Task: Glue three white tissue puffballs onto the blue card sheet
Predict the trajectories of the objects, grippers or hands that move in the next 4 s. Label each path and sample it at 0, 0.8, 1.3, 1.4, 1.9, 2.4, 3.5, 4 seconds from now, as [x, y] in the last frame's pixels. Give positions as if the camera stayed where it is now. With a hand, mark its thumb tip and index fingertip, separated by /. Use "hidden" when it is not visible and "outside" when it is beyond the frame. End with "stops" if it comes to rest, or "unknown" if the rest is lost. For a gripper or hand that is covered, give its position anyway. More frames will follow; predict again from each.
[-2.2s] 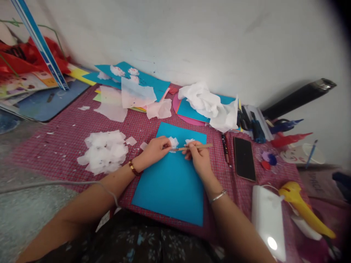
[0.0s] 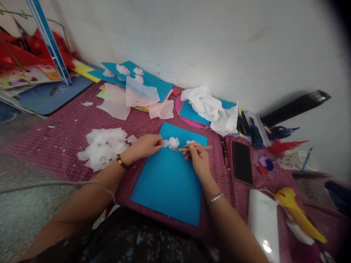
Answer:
small white tissue square: [148, 145] [148, 145] [148, 145] [148, 145] [154, 147] [160, 149] [170, 144] [172, 143]
left hand: [160, 146]/[159, 148] [158, 146]/[159, 149] [158, 139]/[157, 142] [154, 137]/[154, 138] [150, 146]/[147, 146] [165, 147]/[160, 147] [166, 145]/[168, 147] [166, 147]/[168, 148]

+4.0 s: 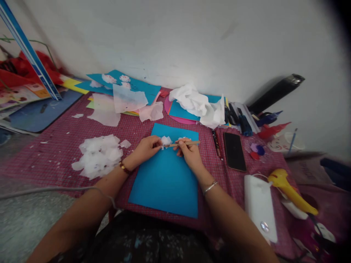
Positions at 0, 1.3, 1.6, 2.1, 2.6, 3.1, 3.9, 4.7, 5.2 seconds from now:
wooden stick tool: [183, 144] [183, 144] [183, 145] [183, 144] [186, 143] [182, 143] [178, 144] [172, 153] [185, 147]
small white tissue square: [163, 142] [164, 141] [164, 141] [163, 141] [157, 142] [162, 148] [156, 141] [158, 138] [154, 133]
left hand: [159, 147]/[161, 148] [160, 146]/[160, 147] [161, 146]/[161, 148] [160, 145]/[160, 146] [156, 144]/[154, 146] [161, 147]/[160, 149] [155, 134]/[152, 137] [154, 143]/[156, 139] [152, 134]/[151, 138]
right hand: [179, 141]/[176, 144] [179, 141]/[176, 144] [179, 141]/[176, 144] [179, 141]/[176, 144] [182, 139]/[179, 143] [179, 139]/[176, 142] [176, 143]/[172, 144] [168, 153]/[163, 152] [180, 143]/[177, 147]

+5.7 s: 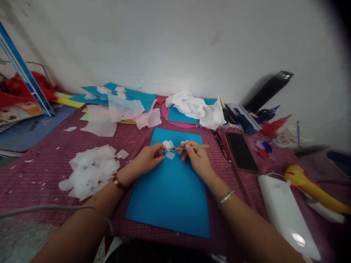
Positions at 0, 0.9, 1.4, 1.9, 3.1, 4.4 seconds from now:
small white tissue square: [170, 156] [170, 156] [170, 144] [167, 155] [163, 158] [164, 155]

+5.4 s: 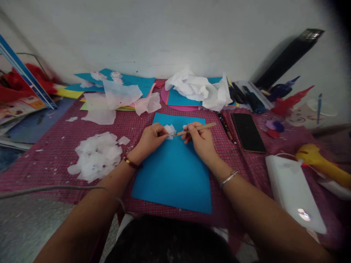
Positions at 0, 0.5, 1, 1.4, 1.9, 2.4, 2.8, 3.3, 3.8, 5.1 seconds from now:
wooden stick tool: [195, 129] [190, 135] [188, 134] [184, 140] [189, 133] [185, 134] [201, 130] [240, 132] [229, 167] [207, 158]
small white tissue square: [124, 140] [124, 140] [124, 140] [124, 140] [124, 140] [124, 140] [124, 140] [124, 140] [124, 140] [151, 140]
left hand: [165, 135]/[166, 138] [164, 136]/[163, 140] [164, 136]/[165, 138] [162, 133]/[163, 133] [161, 126]/[161, 128] [155, 126]/[156, 129] [156, 128]/[158, 130] [162, 170]/[170, 167] [144, 184]/[145, 172] [147, 130]/[153, 138]
right hand: [189, 124]/[185, 131] [185, 130]/[181, 136] [181, 131]/[178, 135] [177, 137]/[172, 139] [182, 130]/[178, 135] [179, 134]/[173, 137] [201, 123]/[198, 136] [236, 124]/[227, 134] [226, 159]/[218, 168] [204, 151]/[196, 158]

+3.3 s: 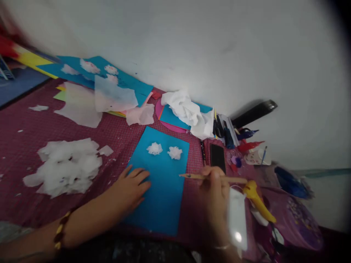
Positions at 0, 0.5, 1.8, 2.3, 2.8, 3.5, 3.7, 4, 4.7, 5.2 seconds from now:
wooden stick tool: [214, 178] [199, 200] [184, 187] [182, 172] [175, 156] [174, 160] [170, 160] [160, 162] [175, 163] [175, 163]
small white tissue square: [106, 150] [106, 150] [138, 162] [141, 138] [144, 155] [154, 148] [156, 148] [153, 148] hidden hidden
left hand: [141, 190]/[149, 188] [120, 203]/[123, 190] [138, 154]/[141, 163] [145, 142]/[140, 138] [146, 155]/[146, 155] [152, 151]/[151, 153] [152, 151]/[151, 151] [151, 149]/[150, 150] [142, 147]/[140, 149] [85, 144]/[89, 143]
right hand: [213, 171]/[204, 176] [199, 193]/[190, 198] [184, 181]/[175, 184] [179, 169]/[173, 168] [170, 153]/[165, 153] [170, 156]/[165, 157] [167, 158]/[161, 156] [159, 166]/[152, 163] [175, 158]/[169, 161] [170, 159]/[166, 163]

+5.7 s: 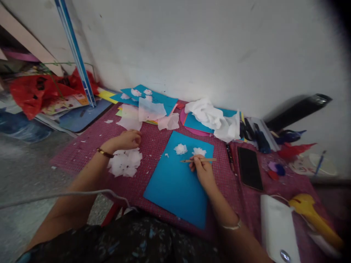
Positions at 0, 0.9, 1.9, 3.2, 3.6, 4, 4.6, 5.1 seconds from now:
wooden stick tool: [199, 160] [202, 153] [199, 157] [203, 154] [202, 155] stops
left hand: [138, 144]/[137, 145] [179, 146]/[176, 144] [182, 144]/[181, 145] [178, 142]/[178, 144] [179, 144]/[179, 145] [179, 145]/[179, 146] [183, 149]/[184, 150] [178, 138]/[180, 142]
right hand: [195, 156]/[191, 161] [197, 151]/[194, 152] [195, 155]/[190, 155] [201, 152]/[198, 150] [199, 153]/[195, 152] [201, 153]/[197, 152] [200, 153]/[197, 152] [198, 153]/[195, 154]

